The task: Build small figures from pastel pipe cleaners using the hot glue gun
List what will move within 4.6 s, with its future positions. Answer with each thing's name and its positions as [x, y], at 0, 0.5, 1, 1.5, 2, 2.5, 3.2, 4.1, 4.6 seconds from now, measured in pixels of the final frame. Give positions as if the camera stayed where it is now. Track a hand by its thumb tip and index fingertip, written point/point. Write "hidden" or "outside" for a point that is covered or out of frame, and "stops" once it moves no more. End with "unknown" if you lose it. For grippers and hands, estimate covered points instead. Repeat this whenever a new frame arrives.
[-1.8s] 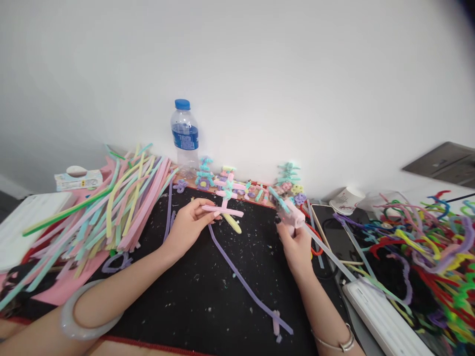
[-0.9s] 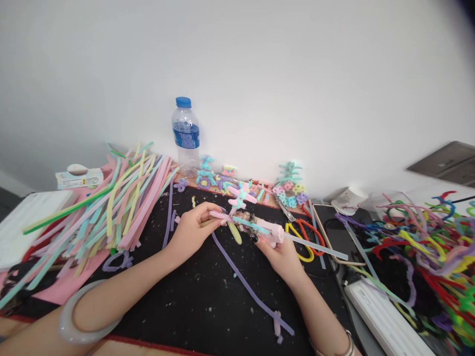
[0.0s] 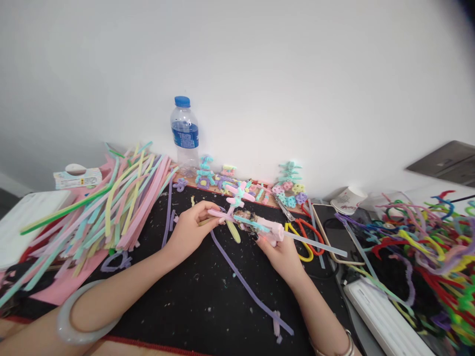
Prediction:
pink, teal and yellow pipe cleaner figure: [232, 209] [230, 208] [218, 196] [212, 191] [198, 180] [233, 213] [234, 218] [237, 223] [239, 228]
pink hot glue gun: [266, 228] [269, 228] [270, 214] [265, 217] stops
long purple pipe cleaner: [243, 282] [243, 282] [243, 282] [236, 269] [258, 259] [281, 258] [282, 263] [282, 276] [284, 281]
left hand: [222, 219]/[220, 212] [220, 217]/[218, 210] [212, 203]/[208, 199] [207, 199]/[203, 194] [195, 189]/[190, 186] [226, 220]/[222, 218] [228, 230]/[220, 227] [229, 232]/[221, 228] [233, 237]/[228, 227]
right hand: [257, 236]/[252, 226] [259, 233]/[254, 222] [272, 226]/[271, 211] [229, 261]/[229, 247] [248, 237]/[245, 230] [276, 221]/[270, 215] [268, 225]/[259, 224] [257, 233]/[255, 247] [257, 234]/[252, 238]

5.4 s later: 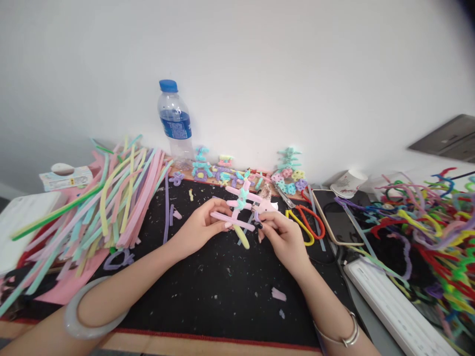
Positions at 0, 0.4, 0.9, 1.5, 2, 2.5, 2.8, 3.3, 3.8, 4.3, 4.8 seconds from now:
pink, teal and yellow pipe cleaner figure: [237, 214] [239, 216] [239, 217] [244, 228] [247, 235] [247, 236] [247, 236] [245, 238] [244, 239] [244, 245] [243, 259]
left hand: [232, 223]/[230, 209] [233, 227]/[238, 210] [234, 228]/[239, 215] [238, 240]/[246, 227] [238, 245]/[248, 232] [239, 249]/[248, 232] [240, 244]/[245, 234] [240, 242]/[245, 235] [238, 244]/[243, 235] [238, 250]/[243, 241] [238, 263]/[246, 252]
right hand: [262, 222]/[257, 224] [261, 221]/[262, 227] [260, 225]/[258, 222] [254, 239]/[259, 247] [253, 242]/[263, 246] [253, 238]/[259, 243] [252, 241]/[259, 246] [253, 245]/[259, 250] [254, 248]/[259, 249] [251, 249]/[261, 256] [246, 251]/[254, 260]

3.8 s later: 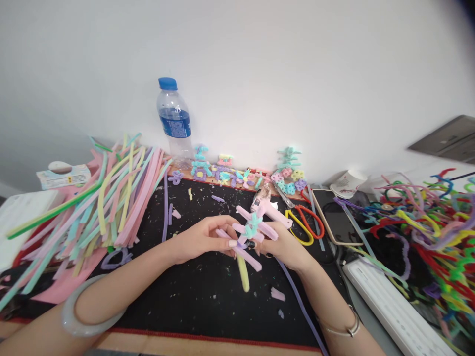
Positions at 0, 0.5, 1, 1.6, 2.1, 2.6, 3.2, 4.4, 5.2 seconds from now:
pink, teal and yellow pipe cleaner figure: [243, 238] [243, 244] [242, 259] [243, 262] [241, 265] [242, 278] [241, 287] [244, 226] [240, 224]
long purple pipe cleaner: [291, 282] [291, 283] [292, 286] [292, 287] [293, 287] [290, 288] [291, 284] [298, 263] [296, 259]
left hand: [237, 244]/[242, 235] [237, 250]/[242, 241] [237, 262]/[245, 252] [237, 266]/[246, 255] [233, 268]/[242, 256] [238, 281]/[241, 252] [238, 291]/[241, 264] [236, 224]/[231, 218] [237, 225]/[236, 224]
right hand: [253, 247]/[258, 249] [250, 248]/[260, 256] [245, 251]/[253, 260] [246, 249]/[254, 255] [247, 257]/[252, 261] [241, 259]/[248, 261] [240, 244]/[242, 267] [245, 238]/[241, 238] [246, 234]/[241, 230]

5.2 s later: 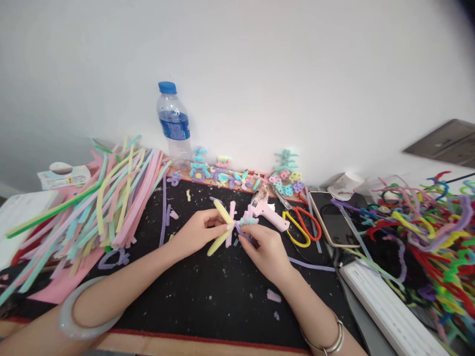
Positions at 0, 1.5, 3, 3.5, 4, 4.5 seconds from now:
pink, teal and yellow pipe cleaner figure: [236, 224] [236, 225] [221, 198] [228, 205] stops
pink hot glue gun: [267, 212] [267, 212] [278, 212] [265, 219] stops
long purple pipe cleaner: [291, 260] [279, 213] [249, 167] [254, 181] stops
left hand: [233, 226]/[233, 224] [232, 227]/[233, 228] [217, 203]/[219, 201] [223, 210]/[225, 208] stops
right hand: [242, 234]/[238, 231] [254, 223]/[255, 221] [264, 221]/[262, 214] [255, 228]/[250, 226] [255, 229]/[253, 231] [256, 229]/[250, 225]

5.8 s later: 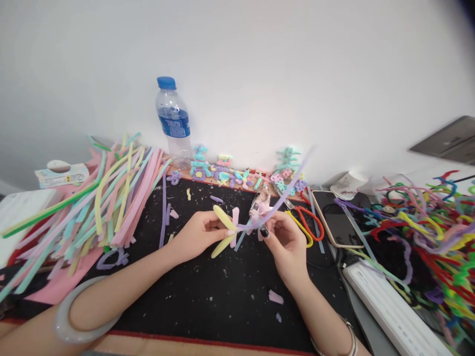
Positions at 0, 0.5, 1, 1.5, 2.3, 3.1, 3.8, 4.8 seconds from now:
pink, teal and yellow pipe cleaner figure: [240, 226] [235, 219] [235, 215] [236, 215] [239, 227] [241, 230] [240, 228] [242, 236]
long purple pipe cleaner: [281, 202] [304, 233] [330, 256] [323, 283] [320, 284] [322, 293] [333, 268] hidden
left hand: [234, 233]/[235, 230] [231, 221]/[232, 219] [230, 218]/[230, 217] [229, 218]/[230, 217] [232, 228]/[235, 226] [234, 231]/[236, 229] [234, 229]/[235, 228] [236, 236]/[236, 234]
right hand: [264, 228]/[264, 218] [250, 232]/[251, 235] [246, 236]/[240, 238] [248, 234]/[238, 232] [245, 236]/[235, 235] [245, 235]/[243, 241] [246, 234]/[248, 242] unknown

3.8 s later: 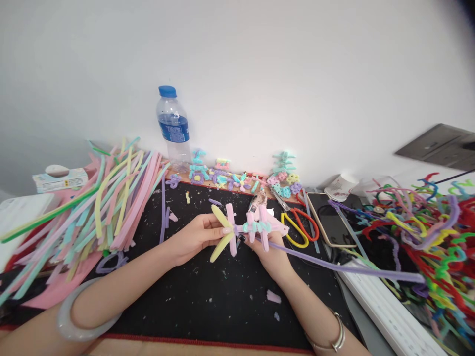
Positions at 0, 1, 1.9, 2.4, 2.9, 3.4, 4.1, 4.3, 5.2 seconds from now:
pink, teal and yellow pipe cleaner figure: [238, 229] [240, 237] [239, 234] [240, 232] [249, 231] [242, 248] [237, 231] [237, 227] [232, 215]
long purple pipe cleaner: [327, 265] hidden [316, 241] [318, 242] [312, 253] [298, 242] [298, 272] [296, 276] [293, 273]
left hand: [232, 230]/[233, 229] [235, 237]/[235, 235] [235, 235]/[236, 234] [234, 235]/[234, 231] [225, 232]/[240, 223] [234, 236]/[240, 234] [232, 231]/[228, 230] [233, 229]/[230, 229] [227, 219]/[229, 213]

